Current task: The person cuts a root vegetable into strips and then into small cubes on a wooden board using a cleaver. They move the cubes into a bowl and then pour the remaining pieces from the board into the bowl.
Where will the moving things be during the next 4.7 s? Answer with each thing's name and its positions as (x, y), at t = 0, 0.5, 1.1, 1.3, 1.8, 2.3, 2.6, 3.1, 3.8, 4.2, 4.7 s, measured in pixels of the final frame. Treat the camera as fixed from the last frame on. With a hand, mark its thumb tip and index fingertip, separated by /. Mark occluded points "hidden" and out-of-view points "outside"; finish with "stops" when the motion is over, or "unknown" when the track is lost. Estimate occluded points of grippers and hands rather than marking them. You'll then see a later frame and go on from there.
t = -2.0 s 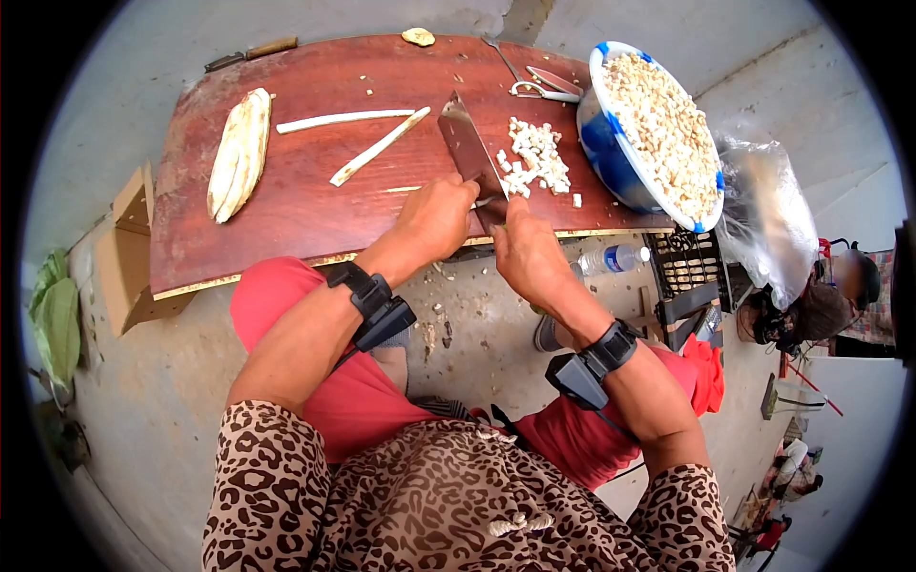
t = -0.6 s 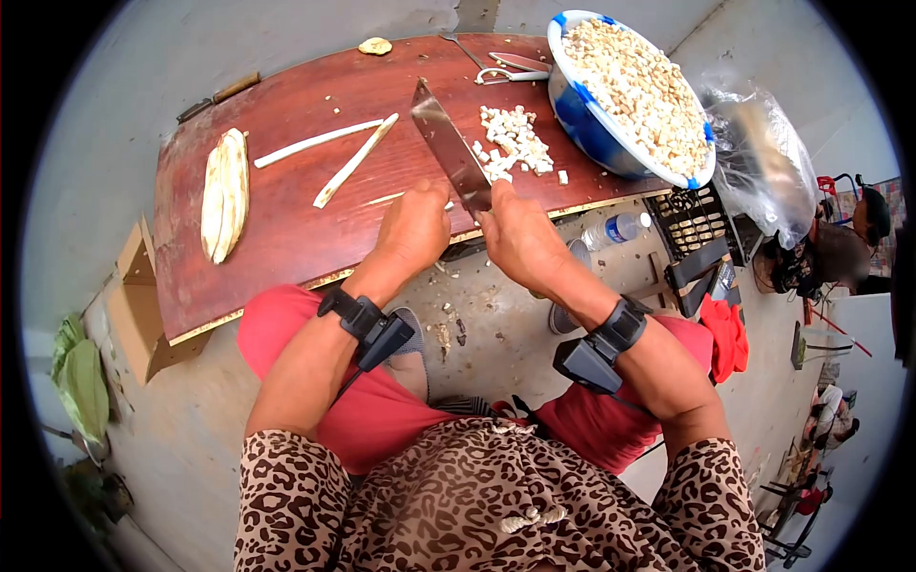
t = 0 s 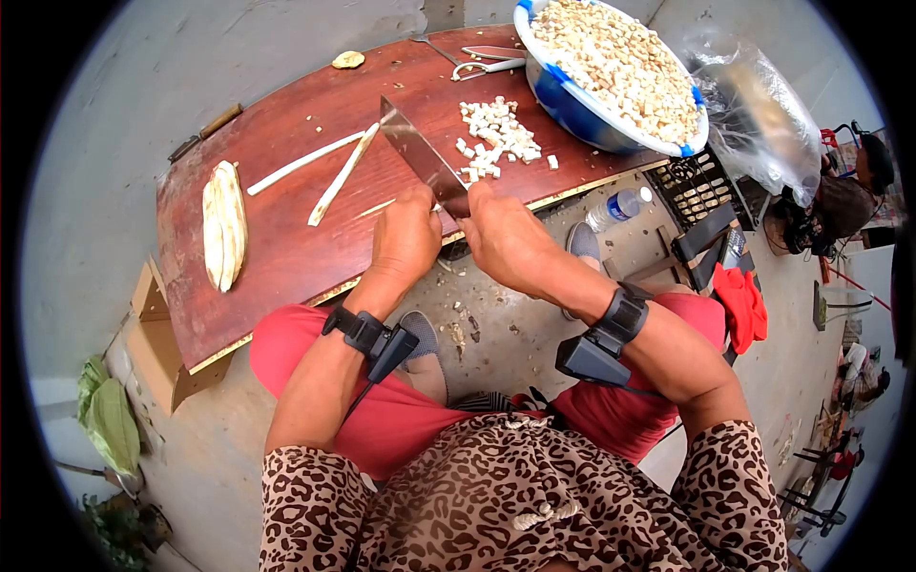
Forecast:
steel cleaver: (422, 154) (427, 153) (434, 148) (453, 132) (438, 171) (453, 162) (456, 197) (495, 133) (457, 169) (457, 166) (479, 142)
yellowish root strip: (343, 174) (343, 174) (343, 174) (343, 174) (343, 174) (343, 174) (343, 174) (343, 174) (343, 170) (349, 179) (394, 200)
left hand: (429, 213)/(427, 205) (425, 216)/(429, 205) (425, 210)/(425, 205) (426, 210)/(424, 204) (432, 211)/(429, 207) (413, 206)/(410, 206) (384, 203)/(382, 197) (378, 175)/(365, 151) (376, 176)/(360, 144) (368, 176)/(359, 164) (415, 198)/(411, 187)
right hand: (481, 226)/(482, 213) (482, 224)/(483, 213) (475, 213)/(488, 204) (489, 202)/(502, 189) (487, 237)/(492, 227) (498, 223)/(509, 210) (506, 243)/(514, 226) (530, 180)/(544, 173) (520, 227)/(515, 208) (508, 219)/(510, 208) (512, 202)/(519, 191)

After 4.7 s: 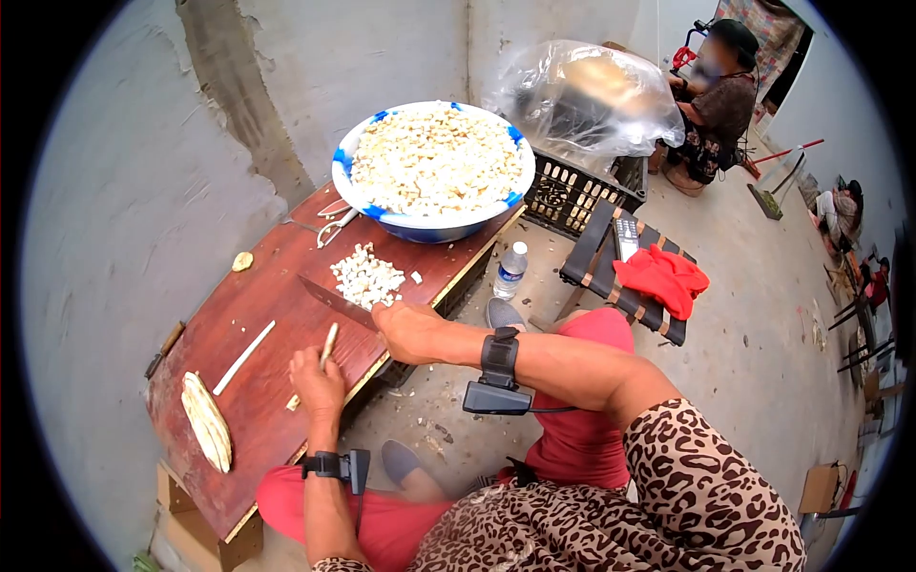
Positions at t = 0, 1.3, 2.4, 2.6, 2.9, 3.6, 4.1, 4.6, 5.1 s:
steel cleaver: (339, 303) (322, 311) (312, 317) (319, 314) (311, 323) stops
left hand: (326, 360)/(319, 352) (343, 352)/(341, 339) (344, 353)/(342, 343) stops
right hand: (382, 335)/(388, 322) (376, 342)/(344, 298) (373, 348)/(340, 309) (375, 344)/(344, 304) (368, 351)/(338, 311) (368, 355)/(340, 316) (371, 361)/(337, 318) stops

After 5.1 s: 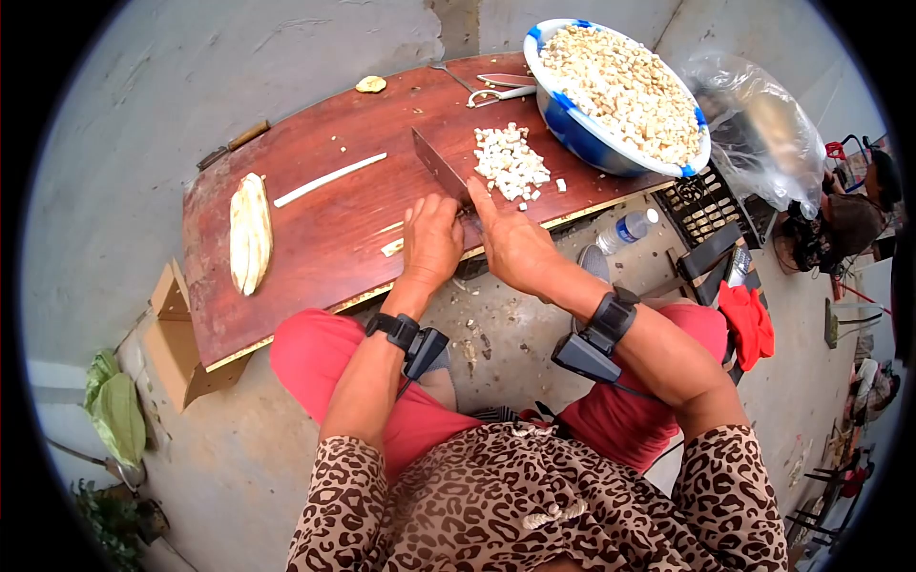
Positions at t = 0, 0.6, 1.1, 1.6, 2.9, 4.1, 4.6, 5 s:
yellowish root strip: (421, 233) (421, 233) (426, 229) (425, 229) (449, 220) stops

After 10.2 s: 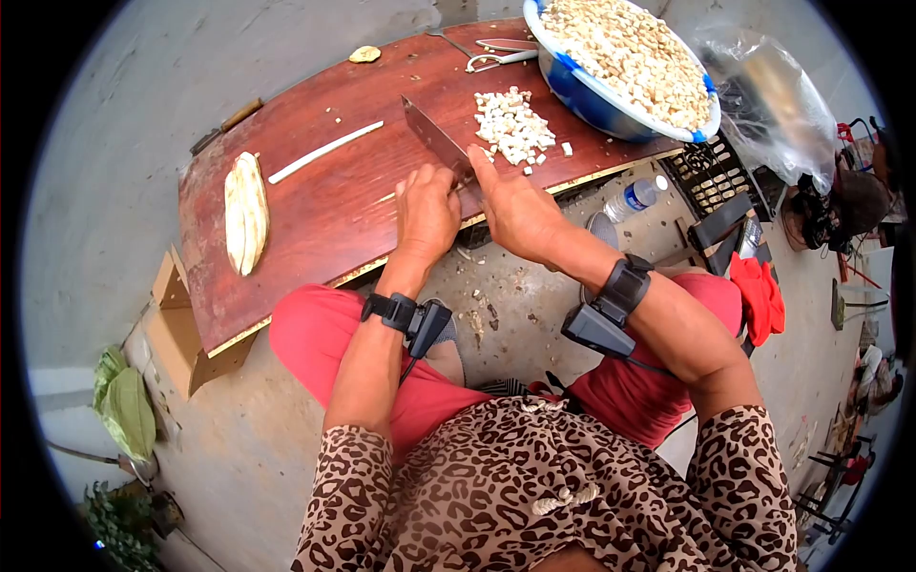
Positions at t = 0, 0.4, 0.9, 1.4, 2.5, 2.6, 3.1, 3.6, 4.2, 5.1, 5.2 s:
steel cleaver: (438, 139) (432, 142) (445, 139) (442, 140) (430, 143) (428, 143) (429, 144) (432, 144) (420, 148) (444, 171) (450, 169)
left hand: (452, 193)/(453, 182) (449, 194)/(451, 182) (448, 198)/(451, 186) (454, 192)/(453, 184) (448, 193)/(449, 185) (448, 193)/(449, 185) (444, 196)/(445, 188) (444, 194)/(443, 187) (444, 197)/(444, 190) (339, 153)/(330, 144) (341, 152)/(333, 146)
right hand: (499, 209)/(482, 148) (494, 211)/(476, 153) (497, 204)/(485, 144) (488, 202)/(481, 147) (489, 210)/(475, 154) (490, 214)/(473, 158) (486, 214)/(471, 157) (489, 209)/(477, 154) (479, 216)/(462, 158) (497, 230)/(490, 175) (504, 219)/(493, 166)

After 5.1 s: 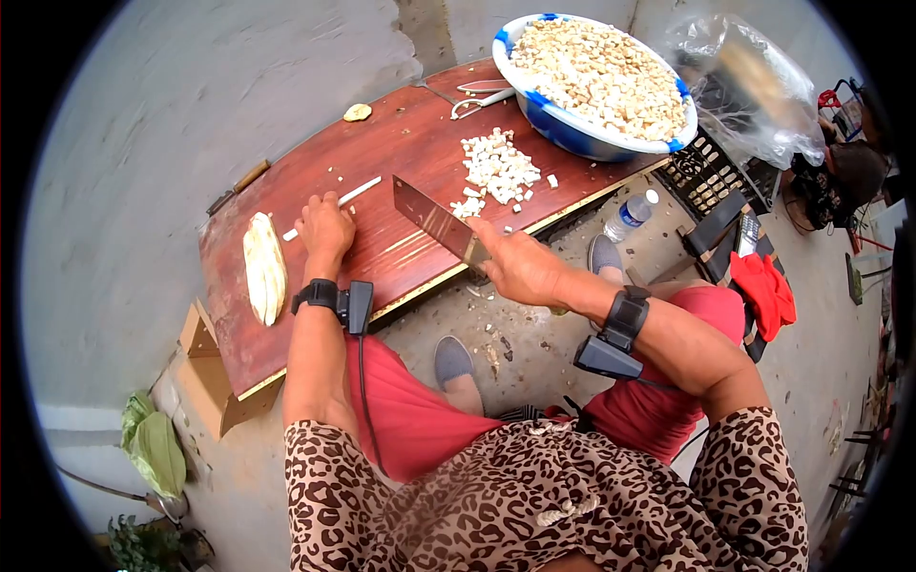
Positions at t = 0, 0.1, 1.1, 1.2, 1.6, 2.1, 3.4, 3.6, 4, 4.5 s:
steel cleaver: (435, 220) (441, 218) (494, 179) (486, 168) (465, 204) (467, 173) (435, 180) (443, 181) (433, 182) (427, 187)
long white root strip: (331, 207) (332, 211) (370, 225) (388, 230) (418, 247) (419, 244) (416, 255) (414, 257) stops
pile of white root cubes: (498, 170) (498, 170) (501, 151) (498, 158) stops
left hand: (344, 210)/(335, 202) (345, 208)/(338, 203) (377, 220)/(376, 215) (393, 226)/(392, 222) (441, 240)/(429, 234) (442, 227)/(432, 224) (449, 230)/(451, 219) stops
right hand: (489, 269)/(477, 219) (494, 258)/(479, 210) (542, 196)/(551, 188) (535, 192)/(546, 185) (515, 241)/(521, 231) (510, 217)/(522, 211) (488, 226)/(498, 214) (492, 225)/(502, 217) (484, 230)/(494, 217) (476, 231)/(485, 220)

